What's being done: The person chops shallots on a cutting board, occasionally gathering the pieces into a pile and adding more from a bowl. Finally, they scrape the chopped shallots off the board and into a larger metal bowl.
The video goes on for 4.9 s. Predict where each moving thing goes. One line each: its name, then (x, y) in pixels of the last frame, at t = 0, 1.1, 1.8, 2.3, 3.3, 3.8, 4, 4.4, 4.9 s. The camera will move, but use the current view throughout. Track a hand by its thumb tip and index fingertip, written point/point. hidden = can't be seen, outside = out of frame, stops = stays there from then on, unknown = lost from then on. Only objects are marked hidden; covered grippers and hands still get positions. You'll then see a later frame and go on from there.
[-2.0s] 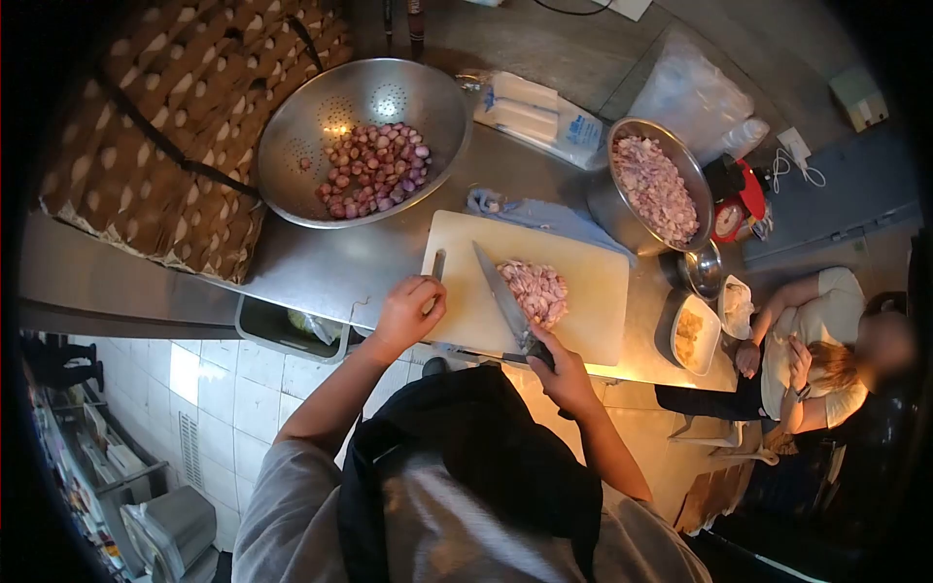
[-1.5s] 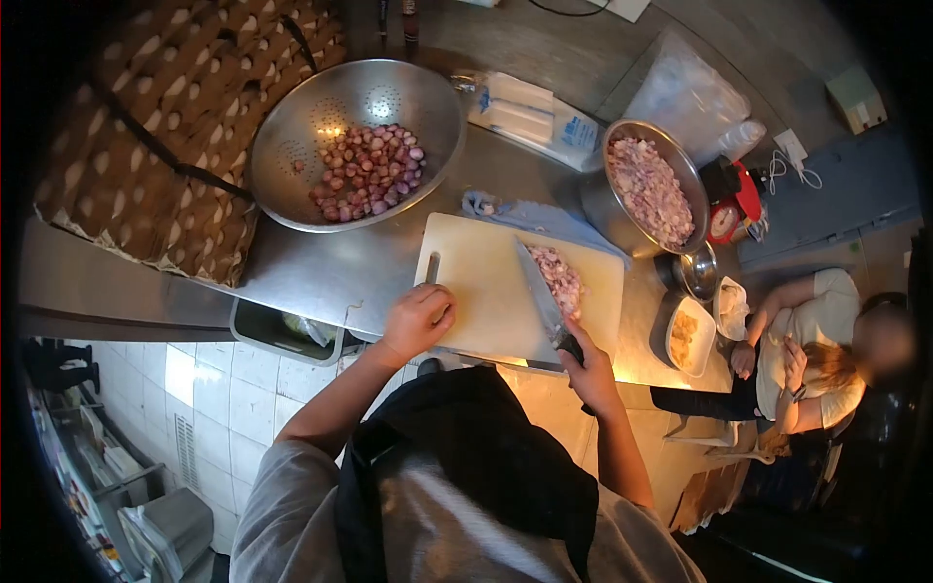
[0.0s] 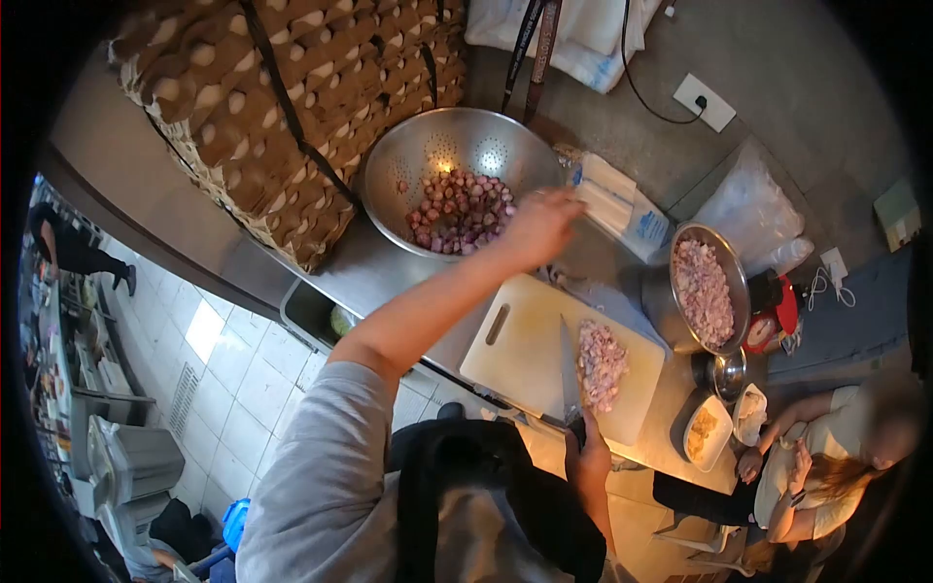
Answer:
chef's knife with black handle: (570, 386) (578, 362) (573, 378) (576, 376) (572, 375) (579, 368) (559, 378) (558, 393) (562, 410)
handful of peeled shallots: hidden (487, 185) (454, 313) (483, 282) (470, 288) (463, 292) stops
left hand: (569, 232)/(587, 203) (485, 195)/(490, 183) (462, 327)/(462, 311) (478, 295)/(481, 270) (490, 288)/(498, 272) (532, 366)/(539, 354) (529, 368)/(537, 353) (535, 374)/(535, 364) (542, 377)/(544, 366)
right hand: (571, 432)/(586, 408) (570, 423)/(586, 397) (570, 423)/(587, 397) (571, 423)/(588, 396) (569, 424)/(583, 391) (565, 420)/(581, 403) (554, 427)/(567, 414) (558, 451)/(572, 440) (565, 470)/(578, 459)

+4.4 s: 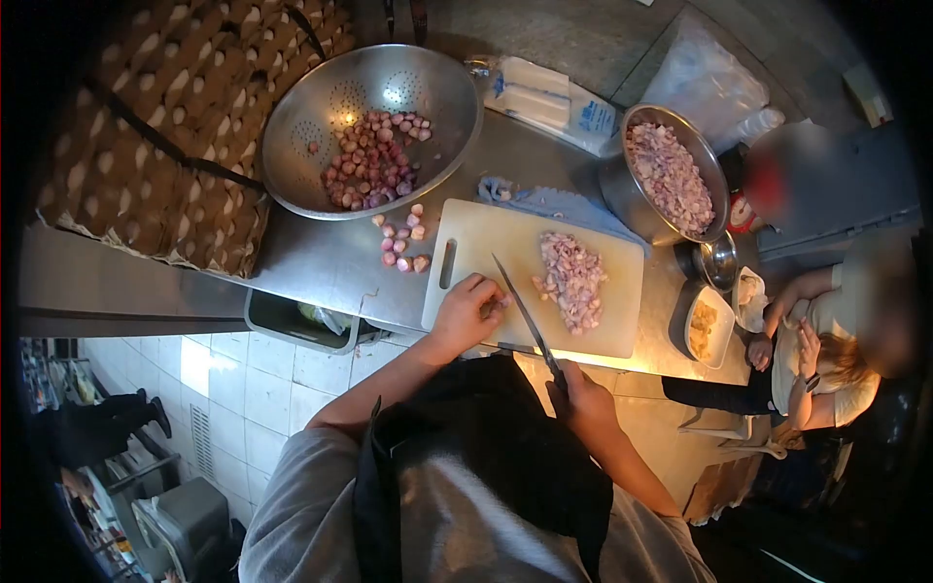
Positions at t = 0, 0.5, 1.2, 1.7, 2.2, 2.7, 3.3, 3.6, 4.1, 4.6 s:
chef's knife with black handle: (531, 324) (541, 341) (521, 290) (535, 307) (524, 296) (520, 293) (518, 285) (549, 284) (574, 284) (538, 298)
peeled shallot: (494, 308) (506, 307) (513, 309) (514, 307) (517, 307) (515, 307) (515, 307) (525, 302) (543, 289) hidden
left hand: (501, 309)/(498, 298) (510, 309)/(508, 297) (514, 313)/(517, 298) (515, 311)/(516, 299) (517, 311)/(519, 296) (514, 311)/(514, 297) (511, 310)/(511, 299) (515, 309)/(515, 295) (544, 323)/(554, 312) (499, 304)/(504, 294)
right hand: (548, 387)/(560, 372) (562, 406)/(572, 392) (529, 337)/(537, 329) (539, 350)/(556, 342) (525, 342)/(541, 331) (521, 341)/(537, 327) (517, 331)/(534, 314) (546, 326)/(558, 315) (577, 331)/(585, 317) (549, 338)/(558, 322)

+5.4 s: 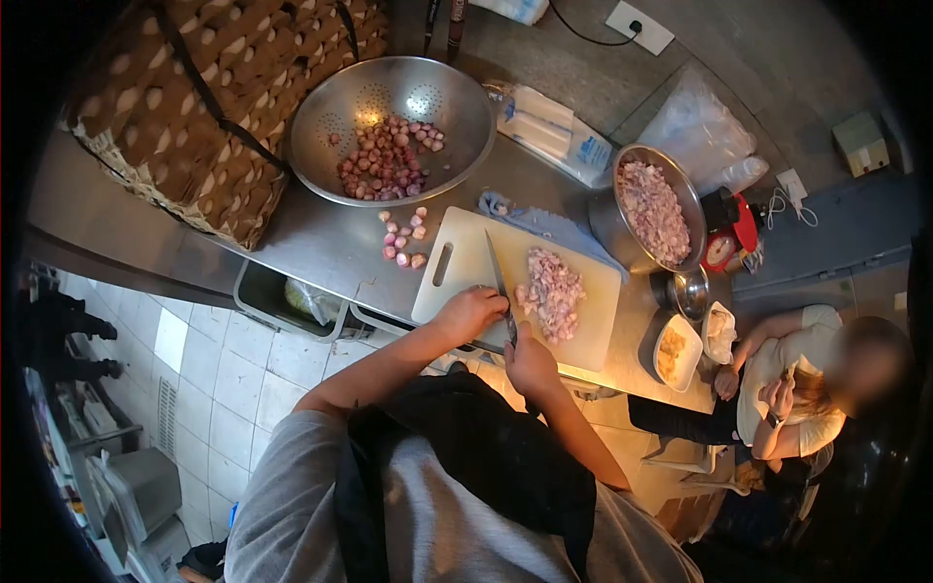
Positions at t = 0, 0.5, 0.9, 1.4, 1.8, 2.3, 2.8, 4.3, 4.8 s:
chef's knife with black handle: (506, 302) (504, 301) (506, 297) (503, 289) (499, 293) (490, 305) (510, 295) (532, 294) (542, 293)
peeled shallot: hidden hidden hidden hidden hidden hidden (486, 296) (497, 305) (520, 303)
left hand: (496, 318)/(502, 311) (494, 316)/(499, 310) (491, 314)/(499, 309) (490, 315)/(497, 309) (489, 315)/(496, 310) (419, 268)/(425, 257) (485, 305)/(491, 297) (496, 317)/(498, 303) (517, 307)/(523, 295)
right hand: (507, 345)/(521, 337) (504, 344)/(520, 333) (505, 340)/(520, 326) (505, 336)/(517, 309) (500, 337)/(516, 308) (500, 350)/(508, 325) (511, 339)/(524, 328) (532, 333)/(544, 315) (540, 331)/(546, 329)

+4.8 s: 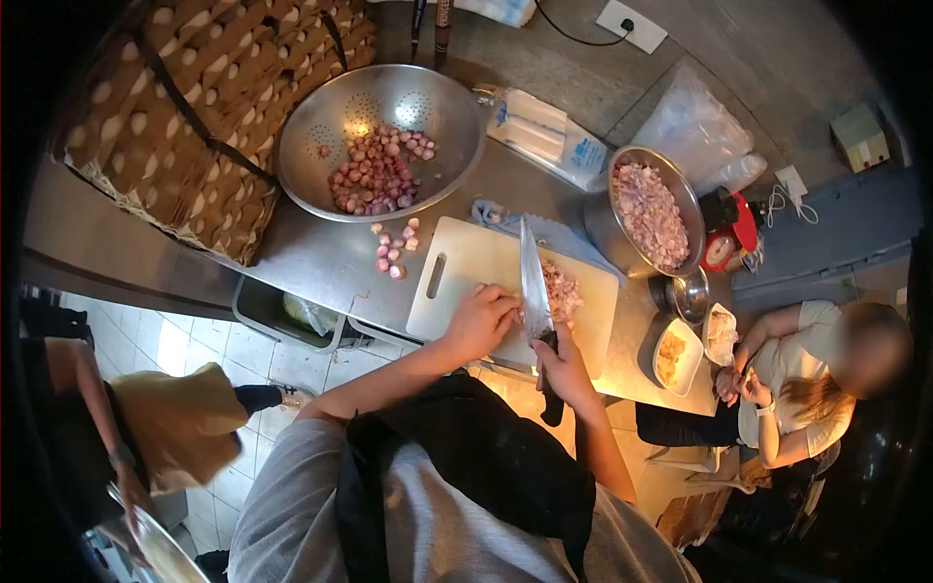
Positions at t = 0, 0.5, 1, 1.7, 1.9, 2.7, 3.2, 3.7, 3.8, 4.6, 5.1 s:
chef's knife with black handle: (536, 303) (543, 298) (534, 302) (533, 305) (529, 308) (505, 330) (499, 317) (487, 300) (496, 310) (488, 300) (485, 300)
peeled shallot: (515, 313) (509, 315) (503, 317) (503, 317) (503, 317) (482, 321) (484, 321) (485, 319) (484, 320) (485, 321) hidden
left hand: (511, 318)/(518, 306) (509, 308)/(513, 310) (348, 362)/(345, 360) (326, 371)/(327, 356) (345, 355)/(339, 340) (485, 327)/(487, 317) stops
right hand: (535, 342)/(541, 340) (541, 336)/(545, 315) (539, 347)/(545, 329) (541, 347)/(546, 330) (538, 350)/(542, 335) (514, 381)/(528, 372) (503, 354)/(515, 345) (492, 342)/(503, 332) (497, 341)/(509, 330) (490, 339)/(504, 325) (490, 346)/(502, 330)

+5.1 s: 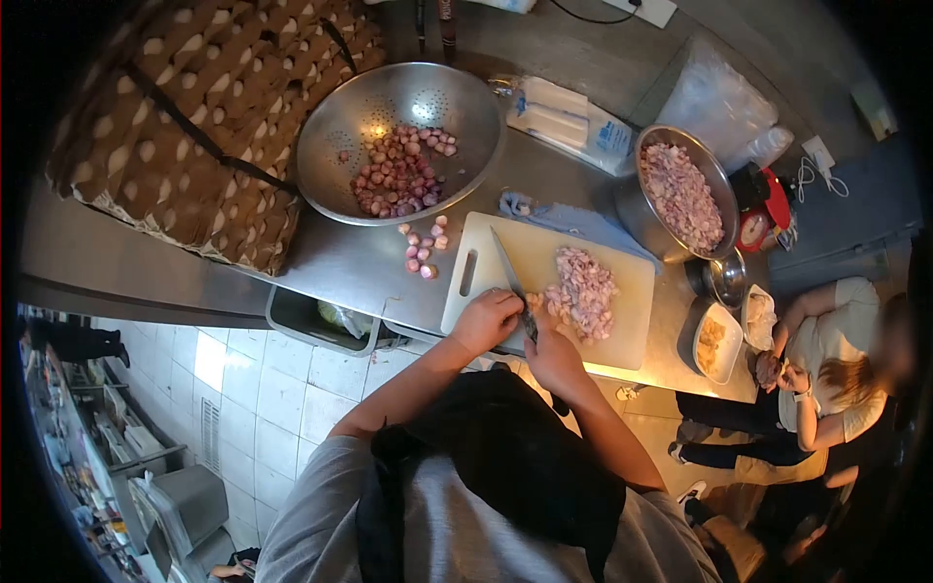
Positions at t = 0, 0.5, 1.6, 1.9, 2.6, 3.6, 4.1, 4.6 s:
chef's knife with black handle: (519, 294) (521, 290) (536, 306) (533, 299) (521, 295) (525, 296) (530, 314) (520, 286)
right hand: (526, 342)/(539, 324) (528, 330)/(537, 309) (542, 341)/(556, 323) (539, 334)/(551, 319) (524, 338)/(538, 324) (528, 331)/(539, 315) (534, 348)/(547, 333) (523, 323)/(537, 303)

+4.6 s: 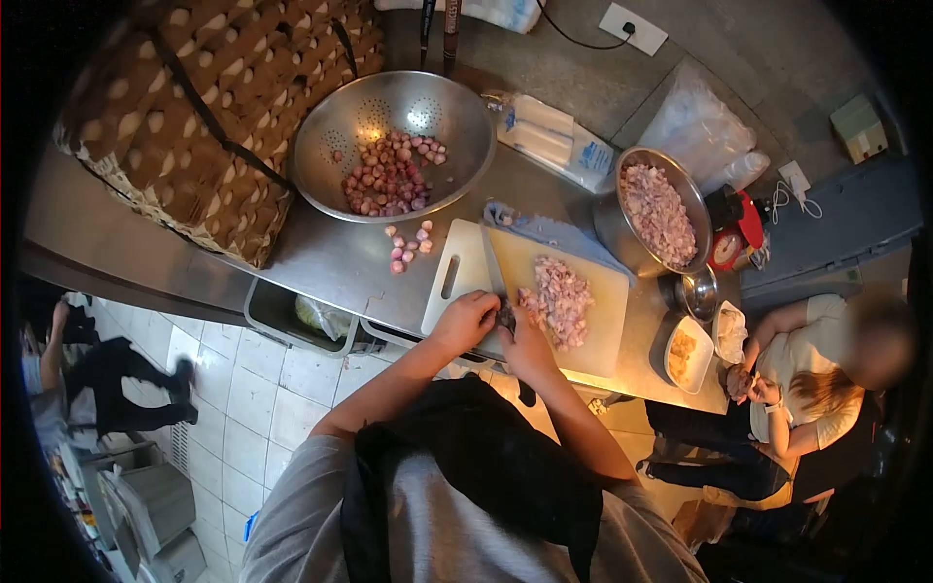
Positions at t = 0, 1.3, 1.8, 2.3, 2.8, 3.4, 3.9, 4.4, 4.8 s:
chef's knife with black handle: (500, 291) (526, 313) (529, 321) (528, 324) (514, 319) (512, 318) (508, 316) (508, 318) (505, 308)
left hand: (492, 315)/(494, 308) (499, 298)/(497, 287) (467, 291)/(471, 281) (453, 294)/(454, 290) (496, 325)/(500, 318) stops
right hand: (502, 327)/(516, 308) (526, 357)/(537, 353) (528, 362)/(537, 357) (529, 358)/(540, 350) (516, 361)/(529, 353) (519, 363)/(531, 356) (510, 358)/(523, 352) (512, 362)/(523, 354) (507, 351)/(519, 343)

